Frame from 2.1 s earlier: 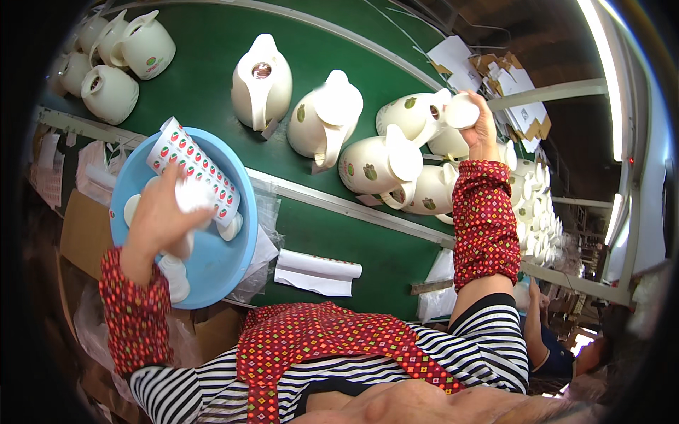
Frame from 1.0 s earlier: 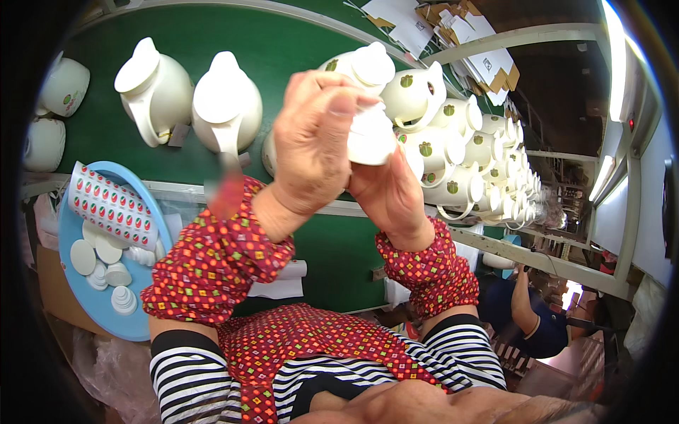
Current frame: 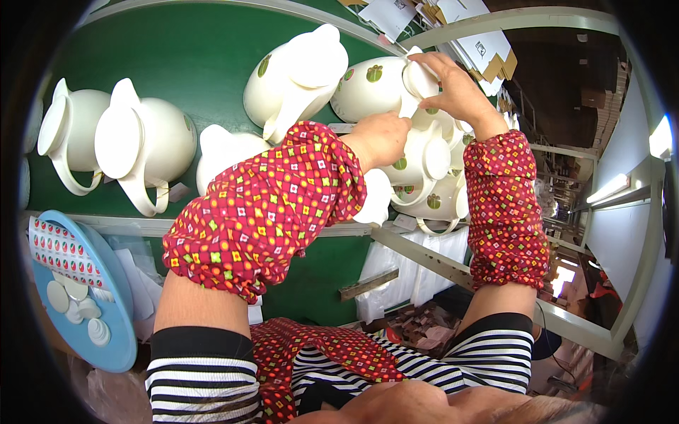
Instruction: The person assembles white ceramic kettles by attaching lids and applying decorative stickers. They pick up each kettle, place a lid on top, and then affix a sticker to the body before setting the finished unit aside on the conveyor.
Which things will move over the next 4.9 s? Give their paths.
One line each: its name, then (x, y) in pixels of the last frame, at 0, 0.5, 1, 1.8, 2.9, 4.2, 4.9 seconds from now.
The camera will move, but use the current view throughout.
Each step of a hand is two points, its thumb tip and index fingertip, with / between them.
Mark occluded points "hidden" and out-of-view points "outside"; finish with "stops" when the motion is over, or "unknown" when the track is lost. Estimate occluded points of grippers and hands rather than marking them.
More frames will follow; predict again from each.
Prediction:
left hand: (398, 141)/(402, 132) (401, 145)/(404, 133) (395, 149)/(404, 134) (396, 151)/(405, 130) (335, 174)/(321, 127) (327, 167)/(324, 147) (204, 170)/(132, 129)
right hand: (422, 105)/(411, 59) (404, 79)/(429, 47) (429, 103)/(403, 77) (410, 100)/(411, 58) (346, 90)/(314, 45) (310, 52)/(366, 49) (158, 151)/(148, 97)

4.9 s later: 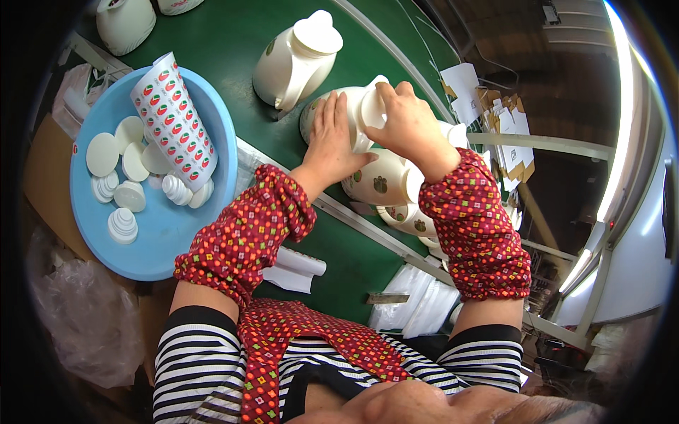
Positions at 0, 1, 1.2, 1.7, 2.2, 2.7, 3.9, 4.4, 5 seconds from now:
white round kettle lid: (317, 36) (317, 36) (317, 36) (317, 36) (317, 36) (317, 36) (330, 44) (335, 53) (330, 55)
white round kettle lid: (375, 110) (376, 111) (380, 115) (381, 116) (378, 114) (376, 112) hidden (395, 124) (395, 124)
right hand: (370, 125)/(380, 91) (360, 128)/(382, 89) (378, 132)/(376, 92) (381, 142)/(374, 88) (370, 138)/(388, 104) (360, 122)/(375, 93) (341, 64)/(319, 49) (336, 75)/(345, 38) (335, 77)/(331, 16)

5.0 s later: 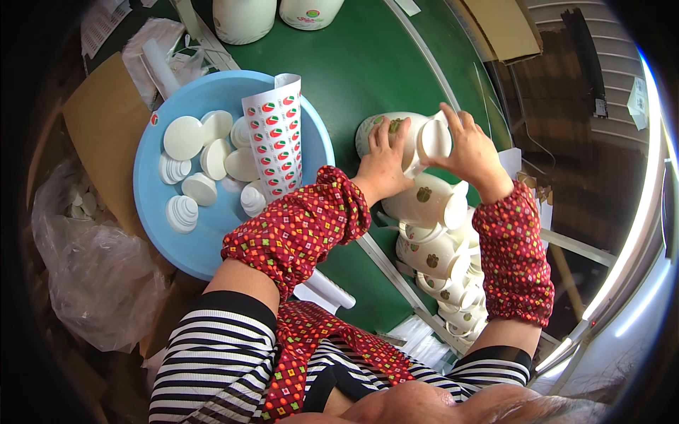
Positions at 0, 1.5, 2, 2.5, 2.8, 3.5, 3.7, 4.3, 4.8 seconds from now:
white round kettle lid: (436, 141) (434, 122) (436, 133) (440, 156) (459, 188) stops
left hand: (408, 181)/(405, 120) (403, 167)/(397, 115) (393, 151)/(390, 109) (389, 158)/(391, 109) (385, 163)/(402, 117) (309, 326)/(315, 316) (304, 353)/(309, 344) (235, 360)/(237, 349) (219, 353)/(222, 341)
right hand: (430, 157)/(445, 103) (403, 128)/(432, 122) (399, 133)/(433, 120) (386, 141)/(432, 128) (318, 305)/(335, 287) (247, 375)/(245, 368) (237, 382)/(234, 374) (251, 391)/(249, 386) (289, 363)/(296, 354)

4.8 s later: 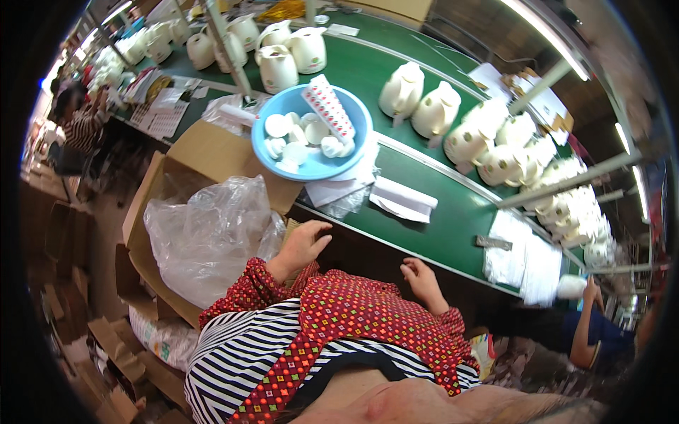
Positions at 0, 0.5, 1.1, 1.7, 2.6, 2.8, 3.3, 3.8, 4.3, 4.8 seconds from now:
sheet of red and green stickers: (329, 109) (329, 109) (322, 104) (312, 97) (317, 103) stops
left hand: (329, 239)/(329, 227) (301, 183)/(295, 176) (317, 103)/(305, 89) (290, 111)/(291, 99) (302, 105)/(301, 104) (301, 104)/(301, 108) (306, 105)/(305, 110) (308, 99)/(310, 104) (306, 103)/(309, 107) (305, 105)/(305, 108)
right hand: (402, 268)/(405, 262) (367, 155)/(381, 134) (330, 136)/(338, 107) (335, 97)/(336, 74) (340, 101)/(332, 89) (341, 102)/(334, 86) (331, 101)/(320, 74) stops

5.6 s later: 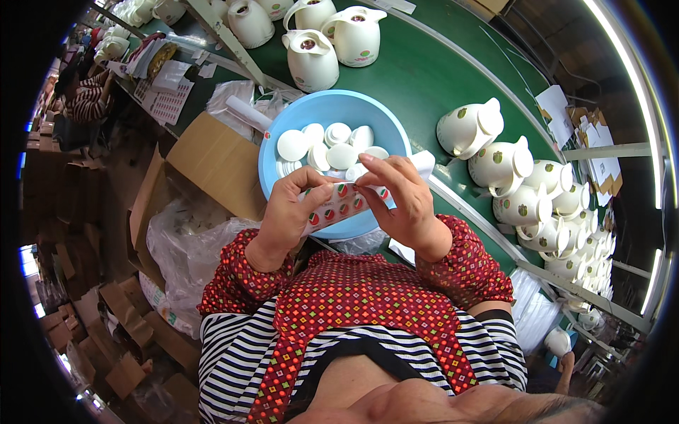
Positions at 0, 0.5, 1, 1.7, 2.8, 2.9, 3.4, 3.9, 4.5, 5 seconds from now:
sheet of red and green stickers: (346, 201) (344, 201) (346, 196) (346, 199) (358, 178) (360, 179) (343, 171) (353, 180) stops
white kettle with handle: (312, 59) (312, 59) (312, 59) (312, 59) (312, 59) (312, 59) (312, 59) (329, 62) (345, 188) (376, 260)
small red and green sticker: hidden hidden hidden (346, 179) (344, 168) (344, 166) (361, 168) (409, 174) (422, 227) (396, 287)
small red and green sticker: hidden hidden hidden hidden (365, 128) (369, 127) (385, 123) (433, 134) (445, 157) (416, 237)
left hand: (330, 187)/(332, 191) (327, 185)/(329, 187) (337, 183)/(338, 184) (338, 178)/(341, 182) (334, 173)/(338, 175) (332, 169)/(337, 173) (320, 156)/(312, 147) (323, 30)/(323, 36) (335, 125)/(327, 128) (403, 190)/(383, 205)
right hand: (364, 190)/(363, 153) (365, 194)/(363, 162) (358, 188)/(359, 154) (362, 193)/(345, 169) (354, 173)/(367, 143) (350, 176)/(364, 145) (366, 173)/(393, 126) (410, 181)/(438, 138) (424, 229)/(457, 157) (396, 292)/(424, 237)

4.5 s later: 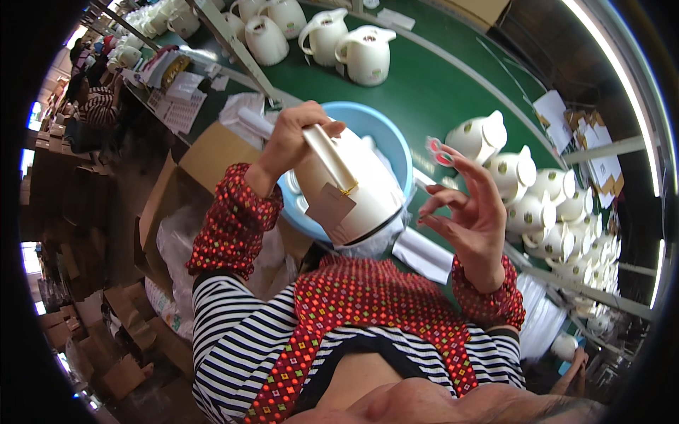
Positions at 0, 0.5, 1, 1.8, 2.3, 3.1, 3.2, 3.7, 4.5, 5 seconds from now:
white kettle with handle: (350, 185) (380, 259) (380, 262) (436, 124) (435, 109) (438, 117) stops
white kettle with handle: (367, 56) (367, 56) (367, 56) (367, 56) (367, 56) (373, 61) (383, 57) (402, 222) (389, 259) (388, 263)
small red and green sticker: (421, 220) (399, 283) (393, 280) hidden hidden hidden hidden hidden hidden hidden
small red and green sticker: (440, 155) (417, 233) (409, 241) (499, 209) (473, 182) (459, 192) (463, 196) (402, 304) (398, 287) (392, 282)
left hand: (342, 131)/(334, 134) (405, 192)/(387, 208) (404, 197)/(385, 211) (459, 137)/(459, 119) (448, 139)/(461, 131) (388, 51)/(395, 56) (382, 43)/(394, 43) (407, 151)/(413, 151) (411, 196)/(422, 193) (410, 197)/(422, 191)
right hand: (423, 223)/(451, 154) (399, 288)/(424, 233) (393, 286)/(412, 243) (460, 240)/(501, 212) (457, 213)/(485, 183) (464, 195)/(488, 163) (468, 201)/(496, 166) (412, 303)/(401, 252) (398, 290)/(419, 230) (394, 283)/(412, 235)

